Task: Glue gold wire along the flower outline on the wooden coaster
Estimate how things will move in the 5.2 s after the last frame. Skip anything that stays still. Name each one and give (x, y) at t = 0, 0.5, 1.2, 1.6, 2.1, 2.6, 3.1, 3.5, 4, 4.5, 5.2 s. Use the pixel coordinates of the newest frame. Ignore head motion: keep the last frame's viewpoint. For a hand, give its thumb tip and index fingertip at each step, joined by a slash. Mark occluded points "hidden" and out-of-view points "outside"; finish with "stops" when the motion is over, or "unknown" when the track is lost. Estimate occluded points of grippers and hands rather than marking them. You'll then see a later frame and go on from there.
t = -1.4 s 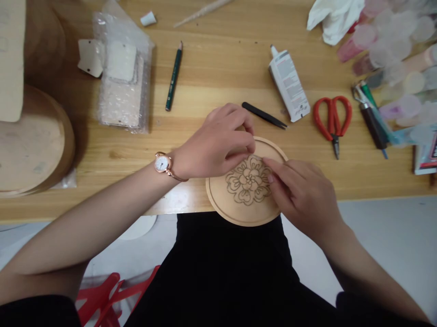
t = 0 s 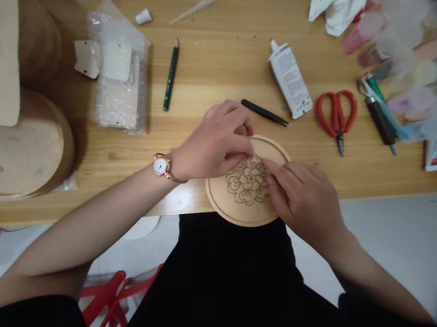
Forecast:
black tweezers: (264, 113) (264, 113) (264, 113) (264, 113) (264, 113) (265, 111) (300, 111) (322, 131) (314, 145) (307, 154) (306, 153)
left hand: (250, 153)/(249, 157) (250, 153)/(252, 158) (251, 151)/(248, 154) (249, 152)/(241, 158) (246, 153)/(241, 159) (249, 152)/(244, 158) (246, 148)/(243, 157) (246, 137)/(256, 143) (237, 152)/(251, 148) (234, 154)/(246, 149) (238, 172)/(246, 163)
right hand: (270, 176)/(264, 162) (270, 175)/(264, 161) (270, 173)/(264, 160) (270, 175)/(265, 161) (272, 165)/(267, 164) (269, 116)/(279, 117) (296, 133)/(295, 129) (287, 136)/(291, 131) (284, 151)/(281, 150) (278, 156)/(275, 157) (277, 158)/(274, 153)

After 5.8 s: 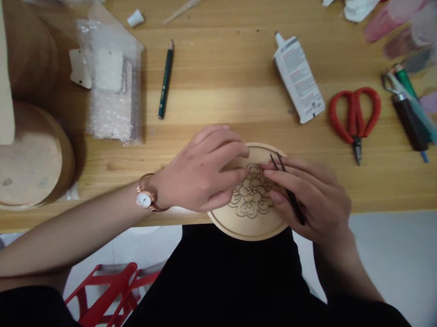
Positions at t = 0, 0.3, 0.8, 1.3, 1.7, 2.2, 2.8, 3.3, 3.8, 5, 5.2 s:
black tweezers: (288, 189) (285, 192) (283, 194) (282, 193) (286, 185) (296, 187) (280, 188) (279, 190) (278, 190) (278, 194) (280, 194)
left hand: (234, 184)/(245, 177) (232, 170)/(250, 163) (233, 164)/(243, 164) (242, 179)/(244, 173) (241, 180)/(245, 173) (240, 179)/(243, 172) (241, 177)/(236, 172) (241, 177)/(237, 173) (240, 176)/(236, 173) (242, 178)/(241, 175) (243, 178)/(242, 176)
right hand: (268, 190)/(264, 176) (267, 192)/(262, 178) (265, 192)/(261, 180) (265, 192)/(260, 180) (272, 182)/(261, 170) (279, 184)/(264, 160) (273, 185)/(260, 167) (273, 184)/(262, 169) (271, 182)/(262, 167) (269, 186)/(261, 170) (270, 185)/(262, 171)

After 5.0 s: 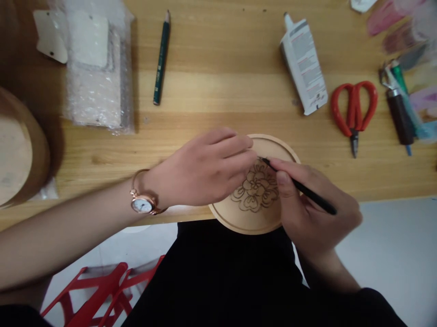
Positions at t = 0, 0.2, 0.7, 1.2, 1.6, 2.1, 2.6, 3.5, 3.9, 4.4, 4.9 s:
black tweezers: (298, 185) (299, 185) (311, 182) (299, 185) (301, 182) (304, 174) (301, 176) (304, 162) (302, 149) (302, 142) (303, 163)
left hand: (248, 170)/(245, 168) (250, 171)/(247, 169) (248, 174)/(241, 170) (249, 173)/(241, 172) (249, 173)/(243, 170) (248, 172)/(239, 173) (246, 171)/(239, 173) (247, 170)/(238, 174) (245, 170)/(239, 172) (246, 169)/(238, 174) (246, 171)/(237, 176)
right hand: (276, 179)/(271, 162) (276, 177)/(272, 162) (282, 178)/(286, 160) (276, 178)/(275, 161) (276, 175)/(274, 159) (275, 168)/(276, 152) (276, 167)/(273, 153) (273, 162)/(265, 149) (268, 150)/(264, 143) (269, 147)/(262, 145) (271, 159)/(266, 147)

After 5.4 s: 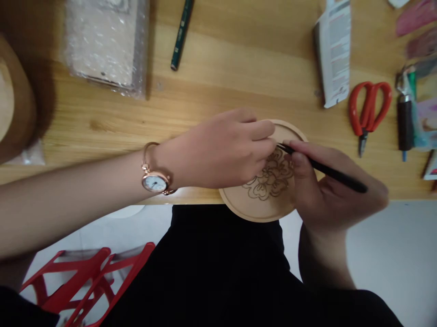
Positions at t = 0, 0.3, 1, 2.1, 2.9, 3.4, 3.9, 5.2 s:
black tweezers: (322, 168) (325, 170) (336, 160) (348, 164) (340, 163) (371, 176) (408, 192) (337, 174)
left hand: (269, 157)/(250, 161) (268, 157)/(254, 159) (268, 158)/(257, 157) (268, 159)/(265, 157) (272, 159)/(265, 157) (271, 157)/(258, 159) (268, 160)/(265, 157) (267, 159)/(266, 155)
right hand: (290, 160)/(294, 143) (292, 163)/(299, 144) (295, 161)/(304, 142) (303, 162)/(320, 147) (302, 158)/(295, 157) unknown

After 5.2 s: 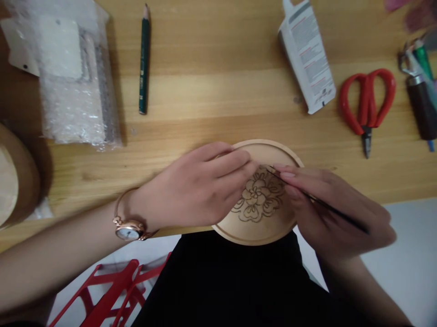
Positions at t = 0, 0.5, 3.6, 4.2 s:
black tweezers: (320, 202) (315, 198) (327, 208) (315, 199)

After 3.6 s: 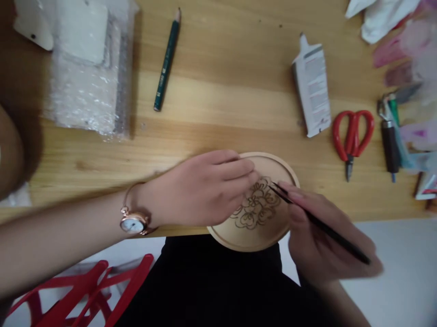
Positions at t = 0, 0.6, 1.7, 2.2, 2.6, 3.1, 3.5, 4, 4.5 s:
black tweezers: (319, 223) (309, 213) (380, 240) (288, 206) (280, 206) (273, 204) (275, 201) (276, 199) (279, 197)
left hand: (252, 192)/(255, 184) (248, 194)/(249, 187) (247, 197)/(247, 187) (248, 197)/(244, 189) (246, 190)/(251, 184) (250, 190)/(252, 184) (245, 188)/(254, 176) (243, 187)/(250, 174) (241, 185)/(250, 175)
right hand: (282, 207)/(295, 195) (279, 199)/(288, 189) (339, 213)/(343, 199) (283, 200)/(266, 180) (280, 200)/(266, 180) (279, 197)/(267, 182) (280, 194)/(267, 182) (281, 194)/(266, 181) (282, 195)/(265, 178)

